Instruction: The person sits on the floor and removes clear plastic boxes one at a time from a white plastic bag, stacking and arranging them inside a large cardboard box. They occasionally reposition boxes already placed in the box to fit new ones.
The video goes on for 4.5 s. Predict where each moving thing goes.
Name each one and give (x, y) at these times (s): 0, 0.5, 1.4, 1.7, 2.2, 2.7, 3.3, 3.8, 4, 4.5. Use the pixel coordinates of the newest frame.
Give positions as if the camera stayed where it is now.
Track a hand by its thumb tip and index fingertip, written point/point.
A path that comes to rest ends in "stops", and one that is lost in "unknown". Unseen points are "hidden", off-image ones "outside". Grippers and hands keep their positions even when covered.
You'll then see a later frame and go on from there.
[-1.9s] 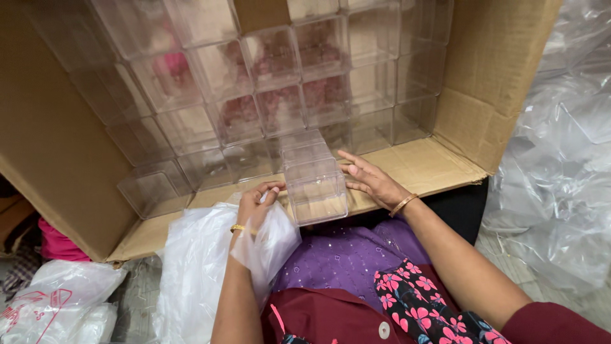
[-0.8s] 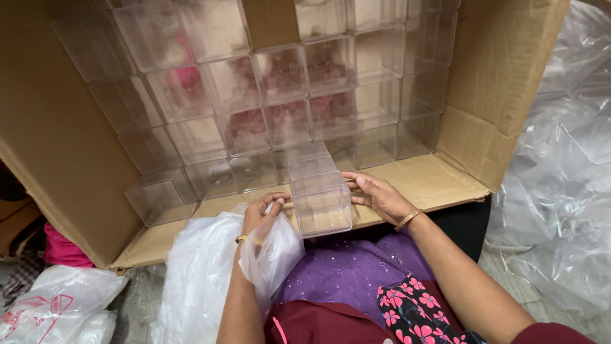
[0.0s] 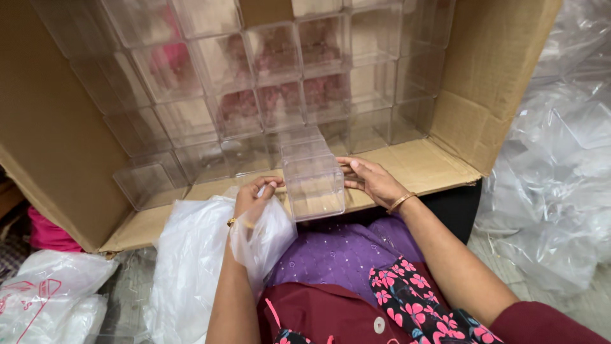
bundle of white plastic bags: (235, 241) (235, 243) (269, 218) (275, 223) (286, 220) (284, 230) (271, 241) (267, 262) (259, 250) (256, 251)
clear plastic bag: hidden hidden hidden hidden hidden hidden (305, 226) (324, 243) (324, 230) (333, 228)
left hand: (274, 182)/(280, 181) (274, 181)/(279, 178) (276, 113)/(281, 111) (298, 123)/(298, 110) (301, 154)/(294, 132) (297, 164)/(292, 156) (292, 173)/(297, 177) (278, 215)/(273, 217) (284, 185)/(274, 185) (296, 183)/(300, 176)
right hand: (354, 162)/(338, 161) (353, 162)/(337, 162) (327, 184)/(319, 175) (311, 169)/(309, 127) (306, 187)/(300, 179) (314, 182)/(314, 178) (317, 168)/(308, 166) (395, 195)/(377, 201) (359, 168)/(349, 163) (358, 168)/(353, 168)

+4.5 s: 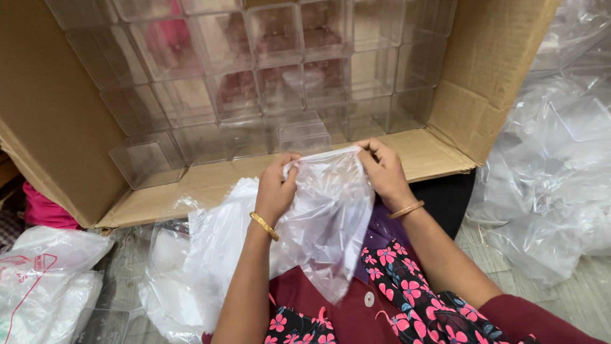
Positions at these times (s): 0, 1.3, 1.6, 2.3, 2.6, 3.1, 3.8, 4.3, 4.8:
bundle of white plastic bags: (253, 231) (284, 224) (284, 223) (284, 222) (281, 223) (295, 203) (278, 222) (269, 226) (267, 226)
clear plastic box: (312, 164) outside (599, 96) (610, 58) hidden hidden hidden hidden hidden
clear plastic bag: (329, 212) outside (604, 89) outside hidden hidden hidden hidden hidden
clear plastic bag: hidden hidden hidden hidden hidden hidden (307, 208) (271, 183) (278, 206)
left hand: (295, 166)/(299, 159) (303, 161)/(313, 164) (302, 162)/(312, 164) (300, 161)/(311, 164) (298, 159)/(310, 164) (277, 125)/(298, 135) (277, 140)/(290, 149) (300, 152)/(297, 147) (308, 152)/(307, 148)
right hand: (357, 153)/(351, 154) outside (540, 111)/(584, 99) (544, 94)/(588, 54) (555, 78)/(589, 49) (312, 164)/(307, 148) (337, 153)/(333, 166) (317, 155)/(309, 139) (330, 162)/(326, 154)

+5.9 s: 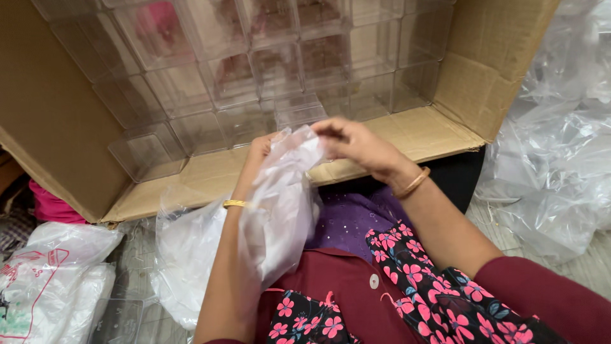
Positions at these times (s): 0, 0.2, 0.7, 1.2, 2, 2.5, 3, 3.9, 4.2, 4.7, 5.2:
bundle of white plastic bags: (272, 220) (275, 219) (268, 223) (259, 223) (269, 223) (269, 217) (273, 214) (286, 208) (292, 190) (297, 193) (308, 199)
clear plastic box: (302, 119) (302, 119) (302, 119) (302, 119) (302, 119) (302, 119) (302, 119) (302, 119) (317, 119) (322, 111) (511, 74)
clear plastic bag: (279, 191) (282, 190) (282, 199) (259, 214) (249, 156) (285, 159) (306, 185) (324, 171) (331, 142) (323, 128) (513, 72)
left hand: (296, 140)/(299, 149) (300, 137)/(305, 143) (289, 141)/(304, 152) (279, 137)/(280, 159) (240, 139)/(253, 145) (278, 140)/(284, 138) (266, 121)/(278, 136) (280, 131)/(272, 120) (280, 105)/(288, 103) (291, 101)/(294, 105) (304, 130)/(310, 128)
right hand: (327, 142)/(318, 137) (313, 150)/(306, 148) (328, 136)/(317, 130) (328, 127)/(313, 138) (345, 162)/(345, 175) (310, 156)/(303, 141) (329, 166)/(321, 155) (340, 123)/(327, 103) (343, 79)/(331, 83) (344, 89)/(324, 90) (566, 89)/(548, 76)

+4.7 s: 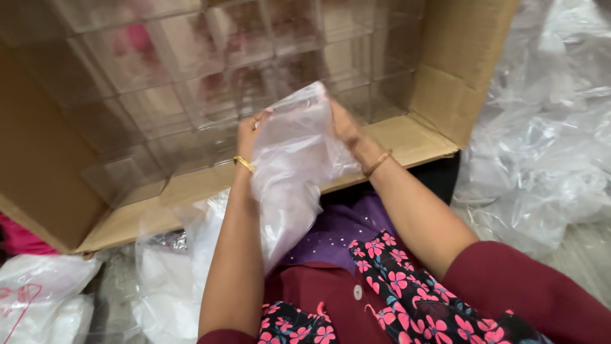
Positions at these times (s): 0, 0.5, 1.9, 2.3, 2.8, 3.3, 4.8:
bundle of white plastic bags: (282, 205) (293, 210) (285, 220) (267, 210) (276, 210) (286, 219) (287, 209)
clear plastic box: (296, 124) (476, 79) hidden hidden hidden hidden hidden
clear plastic box: hidden (282, 139) (282, 139) (282, 139) (282, 139) (293, 145) hidden
clear plastic bag: (304, 139) (479, 77) hidden hidden hidden hidden hidden
clear plastic bag: hidden hidden (297, 188) (295, 172) (299, 177) (299, 147) hidden
left hand: (270, 113)/(274, 117) (285, 142)/(291, 139) (271, 145)/(276, 155) (256, 134)/(248, 139) (260, 134)/(264, 131) (273, 147)/(266, 150) (268, 145)/(277, 145)
right hand: (322, 100)/(302, 102) (528, 91)/(511, 79) (304, 151)/(300, 157) (315, 109)/(310, 108) (308, 119)/(305, 120) (310, 136)/(303, 131) (294, 169)/(294, 158)

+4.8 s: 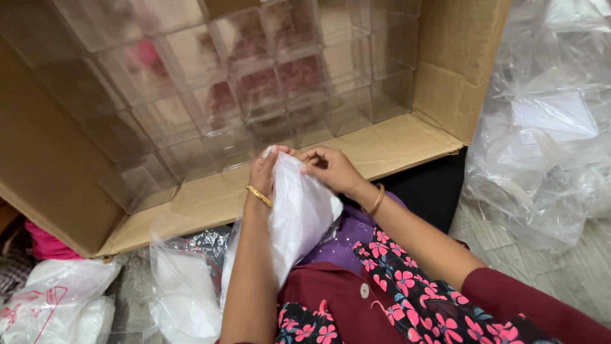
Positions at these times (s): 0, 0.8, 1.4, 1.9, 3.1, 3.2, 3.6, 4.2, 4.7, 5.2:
bundle of white plastic bags: (298, 212) (251, 215) (176, 236) (263, 220) (295, 223) (295, 222) (295, 224) (277, 229) (287, 226) (297, 228)
clear plastic box: (138, 185) (138, 185) (139, 182) (270, 146) (279, 136) (279, 136) (279, 136) hidden hidden (293, 146)
clear plastic bag: hidden hidden hidden hidden (296, 188) (297, 183) (300, 186) (274, 180) (280, 178) (288, 154)
left hand: (278, 148)/(286, 148) (221, 151)/(208, 137) (130, 192)/(114, 172) (252, 155)/(242, 133) (273, 153)/(276, 148) (274, 154)/(280, 152) (261, 152)/(265, 153) (257, 144)/(248, 148) (258, 133)/(257, 127) (278, 154)/(281, 155)
right hand: (304, 171)/(304, 160) (317, 151)/(310, 151) (311, 159)/(305, 159) (319, 148)/(311, 146) (307, 154)/(305, 154) (312, 143)/(309, 145) (316, 135)/(310, 140) (312, 112)/(309, 114) (306, 115)/(300, 114) (315, 135)/(305, 138)

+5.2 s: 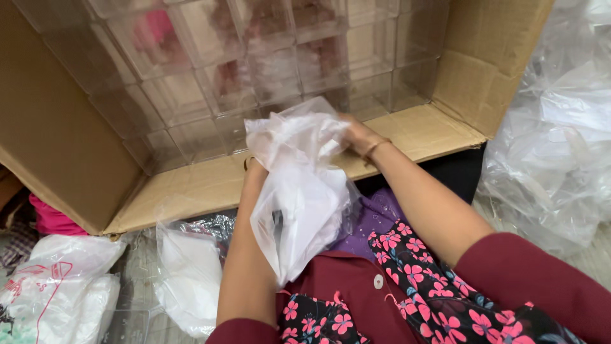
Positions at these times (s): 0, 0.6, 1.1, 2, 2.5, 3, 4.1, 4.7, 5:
bundle of white plastic bags: (301, 215) (306, 213) (310, 199) (313, 204) (314, 206) (316, 206) (308, 209) (278, 205) (256, 154)
clear plastic box: (301, 134) (368, 149) (573, 103) hidden hidden hidden hidden hidden hidden
clear plastic bag: (296, 141) (363, 152) (573, 98) hidden hidden hidden hidden hidden hidden
clear plastic bag: hidden hidden hidden hidden (319, 170) (312, 171) (308, 179) (294, 118) (287, 103)
left hand: (286, 140)/(288, 141) (303, 128)/(306, 130) (296, 137)/(299, 123) (300, 111)/(293, 119) (286, 131)/(290, 140) (287, 132)/(289, 140) (264, 130)/(287, 136) (252, 82)/(253, 94) (233, 47)/(228, 34)
right hand: (325, 124)/(314, 127) (401, 94)/(379, 97) (585, 102)/(596, 97) (306, 144)/(309, 102) (337, 144)/(327, 146) (321, 149)/(317, 148) (333, 154)/(329, 162) (342, 44)/(335, 47) (309, 36)/(305, 23)

